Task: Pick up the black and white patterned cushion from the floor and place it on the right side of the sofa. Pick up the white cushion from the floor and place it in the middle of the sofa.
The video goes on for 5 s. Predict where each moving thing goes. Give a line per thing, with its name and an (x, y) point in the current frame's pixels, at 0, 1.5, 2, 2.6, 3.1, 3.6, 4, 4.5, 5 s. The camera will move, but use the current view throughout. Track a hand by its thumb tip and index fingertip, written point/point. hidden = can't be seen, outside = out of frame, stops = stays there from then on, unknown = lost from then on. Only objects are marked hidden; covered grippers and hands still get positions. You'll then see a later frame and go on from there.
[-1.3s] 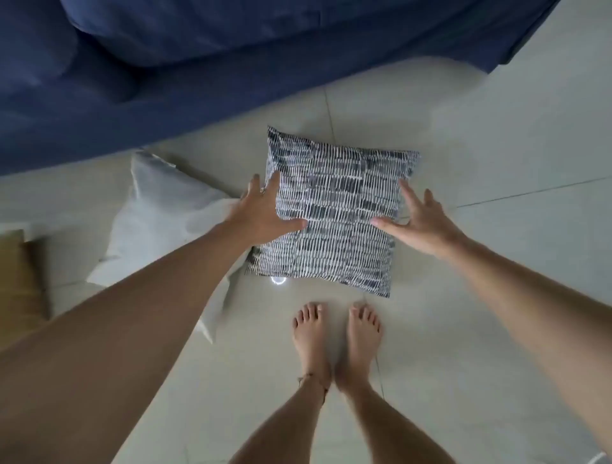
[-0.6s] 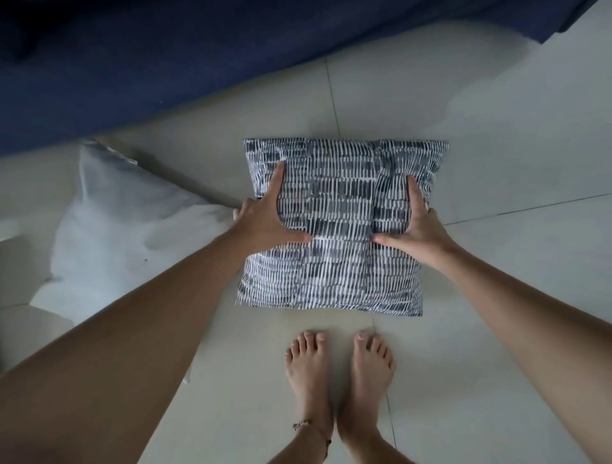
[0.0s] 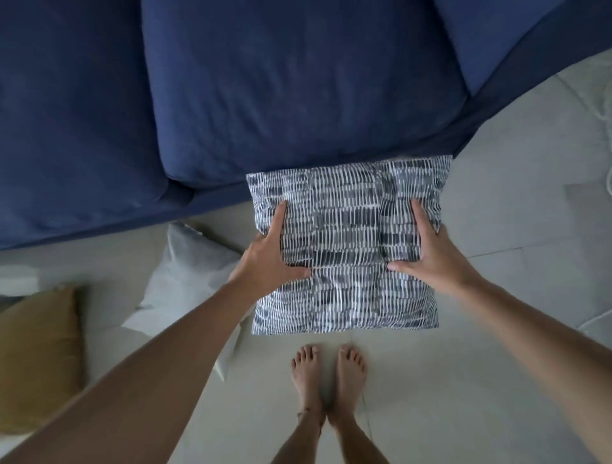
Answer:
black and white patterned cushion: (347, 246) outside outside outside stops
left hand: (311, 272)/(280, 200) outside outside unknown
right hand: (384, 265)/(416, 195) outside outside unknown

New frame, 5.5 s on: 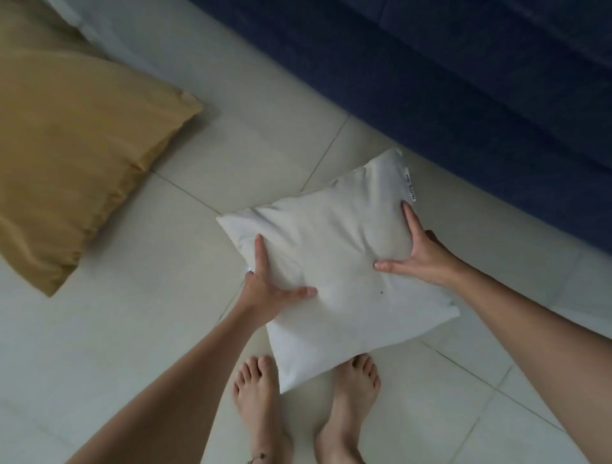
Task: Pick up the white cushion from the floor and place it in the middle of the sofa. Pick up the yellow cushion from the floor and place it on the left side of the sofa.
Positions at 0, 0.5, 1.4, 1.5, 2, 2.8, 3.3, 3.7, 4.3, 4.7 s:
white cushion: (337, 272) (323, 297) hidden hidden hidden hidden hidden hidden hidden hidden
left hand: (319, 289)/(255, 232) (253, 347)/(148, 200) unknown
right hand: (371, 265)/(406, 197) (408, 324)/(466, 185) unknown

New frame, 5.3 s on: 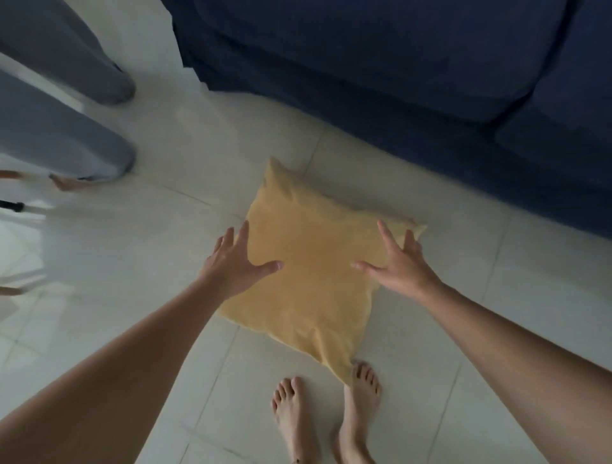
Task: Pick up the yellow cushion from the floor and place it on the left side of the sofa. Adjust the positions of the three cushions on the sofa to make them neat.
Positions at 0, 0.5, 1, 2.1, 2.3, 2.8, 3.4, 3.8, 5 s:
yellow cushion: (311, 266) (316, 269) (356, 251) outside outside outside outside outside outside
left hand: (284, 261)/(244, 217) (293, 249)/(252, 215) (305, 217)/(200, 134) unknown
right hand: (351, 261)/(383, 218) (347, 267)/(387, 246) (485, 205)/(549, 130) unknown

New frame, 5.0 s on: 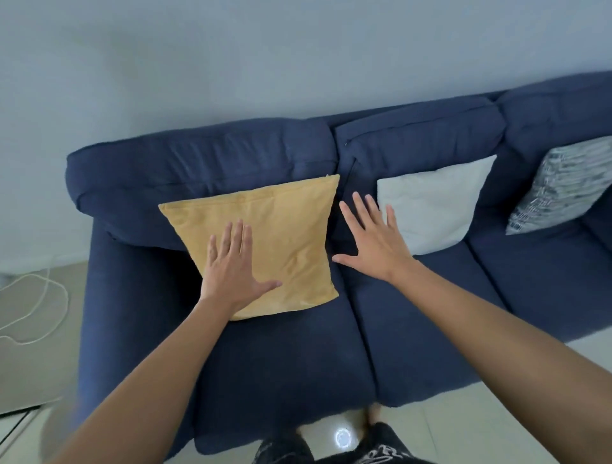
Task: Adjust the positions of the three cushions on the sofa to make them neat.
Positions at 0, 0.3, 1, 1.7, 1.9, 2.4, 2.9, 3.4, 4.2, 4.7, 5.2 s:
white cushion: (432, 206) (432, 206) (432, 206) (432, 206) (432, 206) (432, 206) (423, 210) (413, 213) stops
left hand: (283, 278)/(244, 222) (360, 275)/(314, 221) (477, 277)/(427, 212) (532, 243)/(479, 193) (518, 229)/(468, 185) (450, 212)/(431, 174) (416, 213)/(404, 176) (410, 217)/(397, 182) (511, 206)/(491, 174) (603, 203)/(584, 169) outside/(611, 173)
right hand: (333, 255)/(346, 200) (408, 253)/(418, 196) (502, 263)/(518, 200) (548, 231)/(553, 175) (529, 220)/(533, 169) (447, 214)/(445, 175) (462, 206)/(464, 167) (480, 207)/(487, 170) (549, 200)/(557, 162) outside outside

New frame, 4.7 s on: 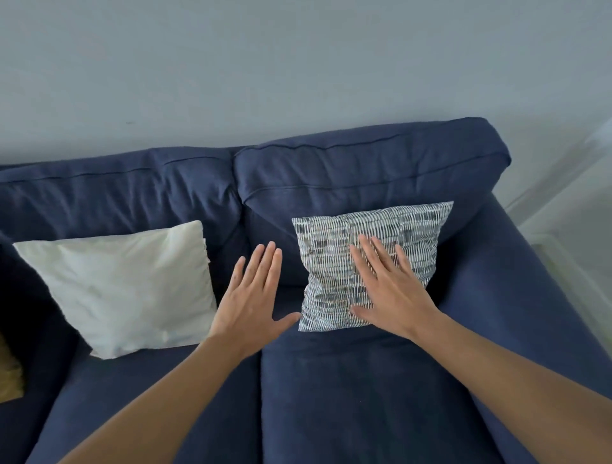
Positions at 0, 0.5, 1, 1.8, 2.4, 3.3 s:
left hand: (298, 311)/(274, 252) (357, 323)/(333, 262) (372, 299)/(352, 248) (326, 270)/(303, 221) (346, 321)/(344, 328) (287, 214)/(296, 220)
right hand: (348, 307)/(357, 243) (379, 317)/(390, 255) (390, 297)/(396, 242) (414, 258)/(422, 209) (388, 302)/(386, 308) (443, 203)/(438, 206)

